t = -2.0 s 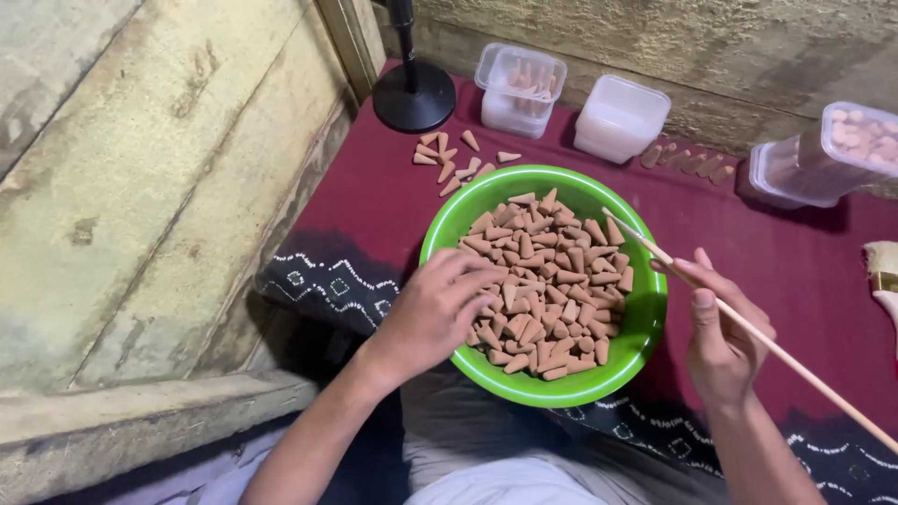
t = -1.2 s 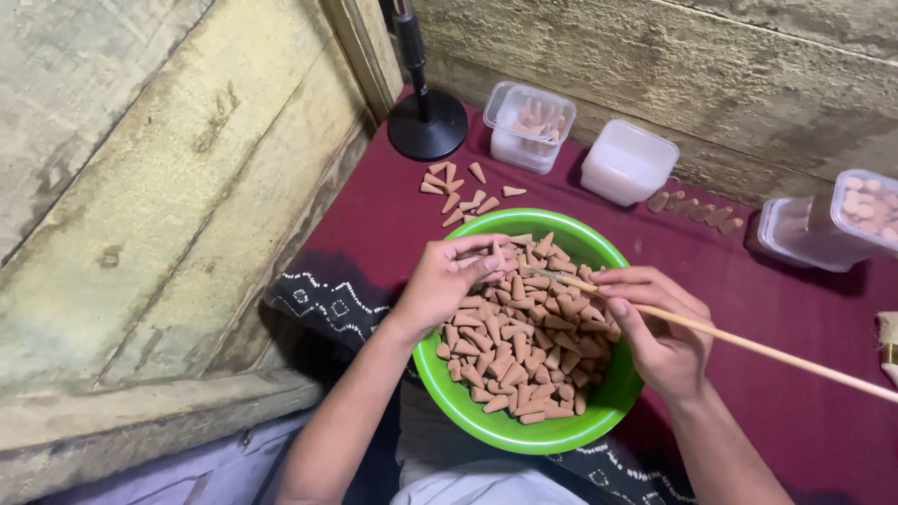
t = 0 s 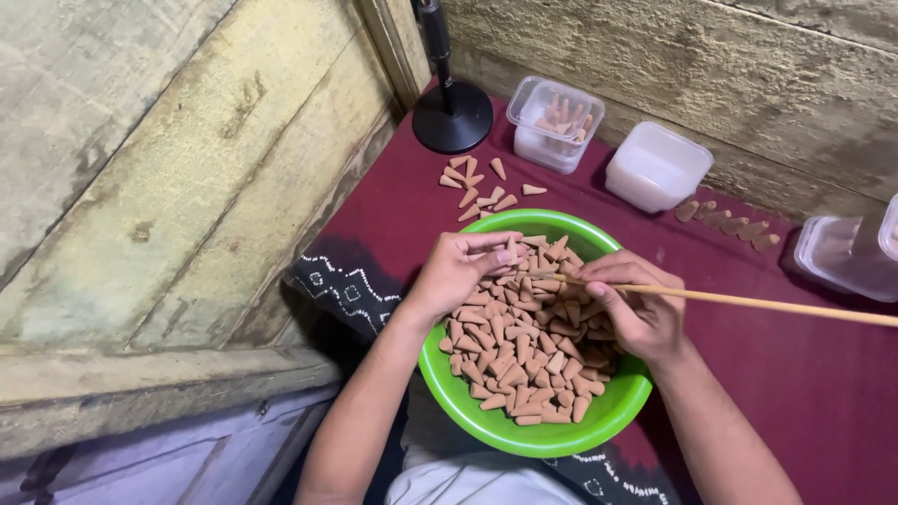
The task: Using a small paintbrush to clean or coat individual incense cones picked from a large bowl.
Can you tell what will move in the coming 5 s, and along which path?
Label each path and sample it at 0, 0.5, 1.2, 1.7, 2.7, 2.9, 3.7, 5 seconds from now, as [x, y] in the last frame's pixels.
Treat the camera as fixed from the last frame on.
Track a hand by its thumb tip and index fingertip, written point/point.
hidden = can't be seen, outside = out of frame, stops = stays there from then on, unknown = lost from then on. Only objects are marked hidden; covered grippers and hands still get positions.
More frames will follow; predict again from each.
long wooden paintbrush: [723, 299] [724, 327] [715, 303] [681, 328] [687, 328] [685, 326] [696, 296] [685, 344]
tan incense cone: [512, 250] [517, 262] [509, 266] [505, 269] [510, 281] [512, 283] [516, 281] [512, 262]
left hand: [512, 253]/[515, 228] [526, 268]/[520, 244] [509, 257]/[519, 240] [503, 266]/[521, 254] [516, 283]/[514, 272] [519, 288]/[514, 276] [520, 285]/[523, 269] [517, 268]/[516, 243]
right hand: [581, 278]/[580, 279] [597, 283]/[586, 281] [600, 296]/[590, 299] [597, 306]/[587, 300] [606, 307]/[593, 300] [601, 309]/[589, 301] [612, 296]/[599, 293] [570, 290]/[564, 305]

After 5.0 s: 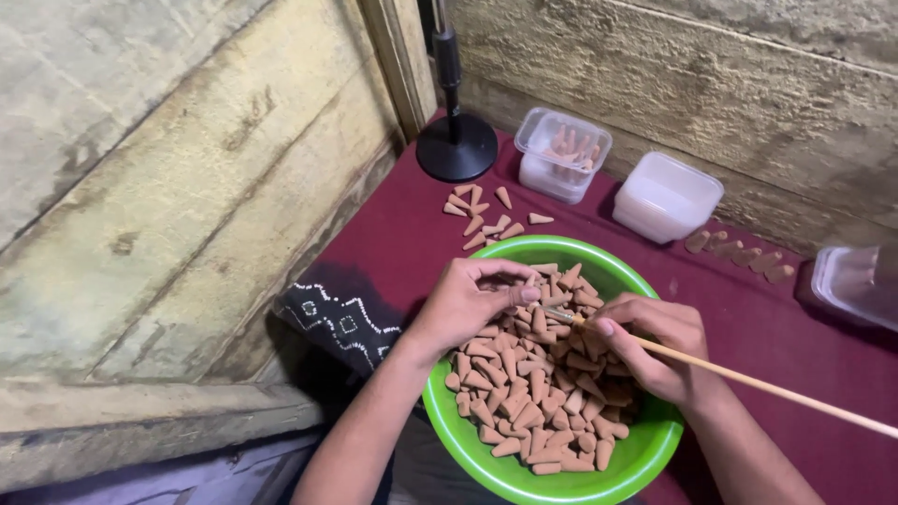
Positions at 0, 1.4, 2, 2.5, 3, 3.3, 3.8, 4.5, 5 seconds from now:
long wooden paintbrush: [730, 373] [746, 363] [727, 371] [721, 369] [726, 375] [723, 388] [754, 367] [753, 368] [701, 398]
tan incense cone: [530, 285] [528, 298] [537, 307] [541, 316] [528, 293] [526, 285] [505, 236] [512, 206] [512, 206]
left hand: [536, 291]/[533, 266] [527, 292]/[533, 252] [538, 294]/[537, 248] [549, 317]/[541, 294] [550, 311]/[541, 283] [549, 303]/[541, 274] [515, 248]/[514, 229] [562, 321]/[561, 300] [563, 282]/[558, 253]
right hand: [596, 315]/[589, 331] [641, 348]/[621, 365] [653, 346]/[612, 333] [662, 345]/[611, 340] [672, 342]/[619, 333] [650, 352]/[610, 324] [676, 302]/[632, 322] [686, 294]/[652, 303] [605, 313]/[600, 303]

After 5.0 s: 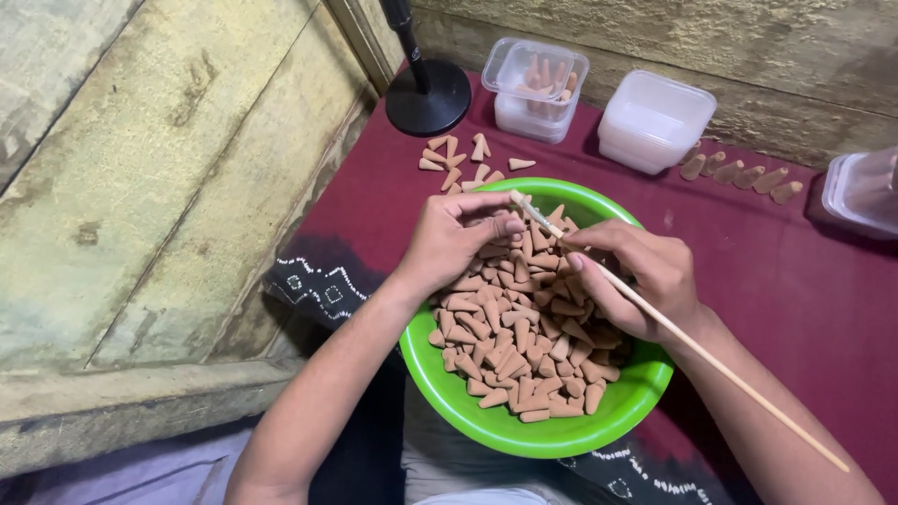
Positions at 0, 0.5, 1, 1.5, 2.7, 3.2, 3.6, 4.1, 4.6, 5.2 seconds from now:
long wooden paintbrush: [673, 330] [698, 328] [689, 334] [703, 321] [712, 319] [711, 322] [732, 306] [713, 318] [722, 320] [730, 323]
left hand: [529, 224]/[524, 194] [512, 200]/[520, 200] [507, 200]/[521, 218] [510, 211]/[528, 236] [522, 228]/[520, 202] [519, 217]/[517, 196] [512, 212]/[507, 197] [521, 219]/[512, 202] [521, 233]/[512, 189] [526, 239]/[515, 205]
right hand: [570, 251]/[563, 241] [590, 246]/[585, 264] [573, 270]/[571, 271] [592, 250]/[588, 284] [622, 244]/[590, 253] [625, 262]/[598, 261] [615, 258]/[592, 290] [608, 260]/[585, 260] [625, 264]/[600, 263] [596, 257]/[596, 286]

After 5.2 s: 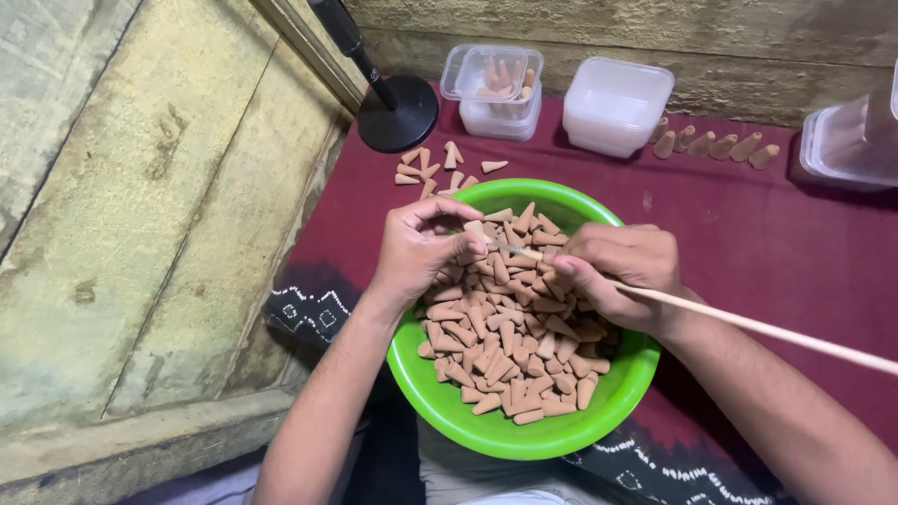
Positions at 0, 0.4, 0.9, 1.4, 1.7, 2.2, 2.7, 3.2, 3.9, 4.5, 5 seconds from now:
long wooden paintbrush: [693, 307] [699, 312] [709, 300] [707, 290] [702, 298] [704, 295] [705, 302] [632, 348] [524, 377] [529, 376] [540, 377]
left hand: [492, 245]/[479, 212] [490, 240]/[479, 211] [476, 228]/[476, 188] [475, 231]/[479, 190] [479, 232]/[482, 187] [492, 247]/[484, 217] [492, 248]/[478, 218] [469, 216]/[491, 191] [474, 266]/[523, 252] [485, 264]/[524, 250] [498, 255]/[520, 241]
right hand: [553, 257]/[562, 285] [579, 259]/[579, 288] [584, 252]/[583, 294] [589, 244]/[573, 289] [601, 247]/[573, 285] [597, 244]/[583, 287] [581, 256]/[583, 297] [538, 254]/[539, 257] [540, 371]/[521, 339] [617, 488]/[574, 484] [525, 300]/[511, 297]

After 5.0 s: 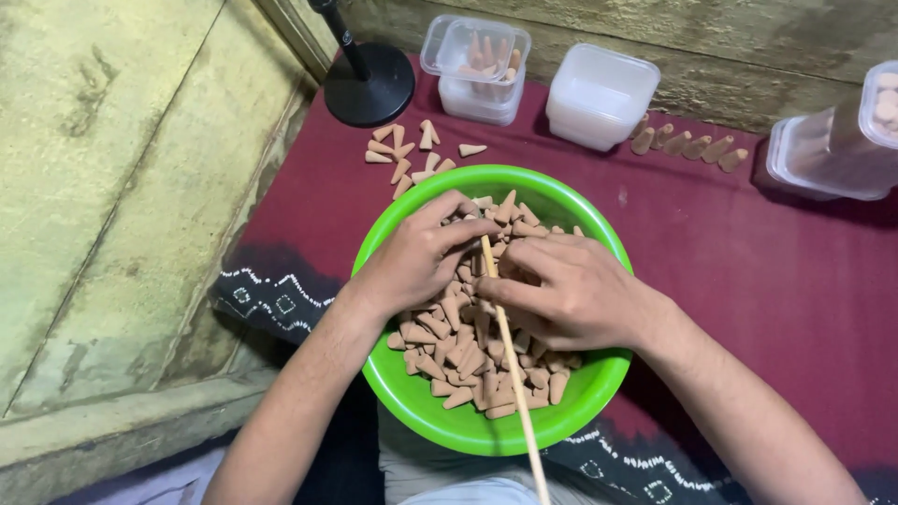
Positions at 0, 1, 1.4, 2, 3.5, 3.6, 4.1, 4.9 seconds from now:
long wooden paintbrush: [514, 369] [669, 320] [683, 292] [671, 282] [671, 277] [645, 292] [666, 290] [664, 296]
tan incense cone: hidden [458, 204] [443, 184] [453, 154] stops
left hand: [474, 241]/[498, 227] [459, 209]/[470, 198] [450, 190]/[454, 175] [444, 195]/[443, 186] [450, 190]/[460, 179] [446, 188]/[455, 176] [442, 189]/[454, 167] [452, 199]/[447, 178]
right hand: [503, 290]/[489, 287] [544, 251]/[543, 259] [572, 237]/[569, 247] [562, 225]/[557, 238] [564, 226]/[548, 218] [547, 235]/[532, 227] [567, 245]/[544, 227] [574, 252]/[542, 241]

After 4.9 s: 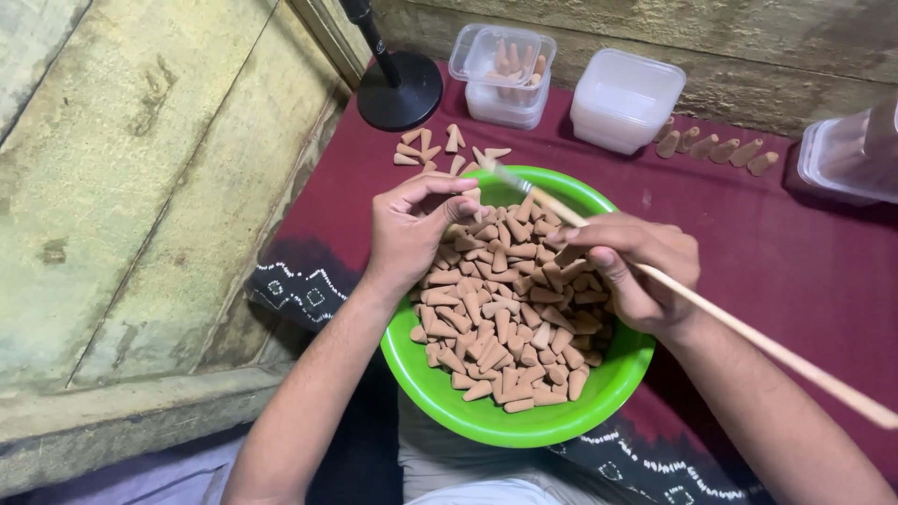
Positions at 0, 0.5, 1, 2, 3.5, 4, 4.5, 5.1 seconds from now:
long wooden paintbrush: [685, 292] [692, 296] [700, 302] [693, 294] [695, 293] [700, 290] [700, 296] [699, 286]
left hand: [477, 196]/[473, 176] [480, 207]/[466, 178] [485, 213]/[466, 177] [490, 210]/[497, 176] [489, 206]/[496, 172] [490, 206]/[496, 167] [492, 206]/[497, 166] [496, 211]/[499, 170]
right hand: [595, 247]/[563, 237] [654, 252]/[583, 258] [633, 247]/[580, 265] [623, 236]/[572, 246] [624, 236]/[580, 242] [616, 237]/[578, 246] [621, 241]/[577, 254] [614, 253]/[569, 242]

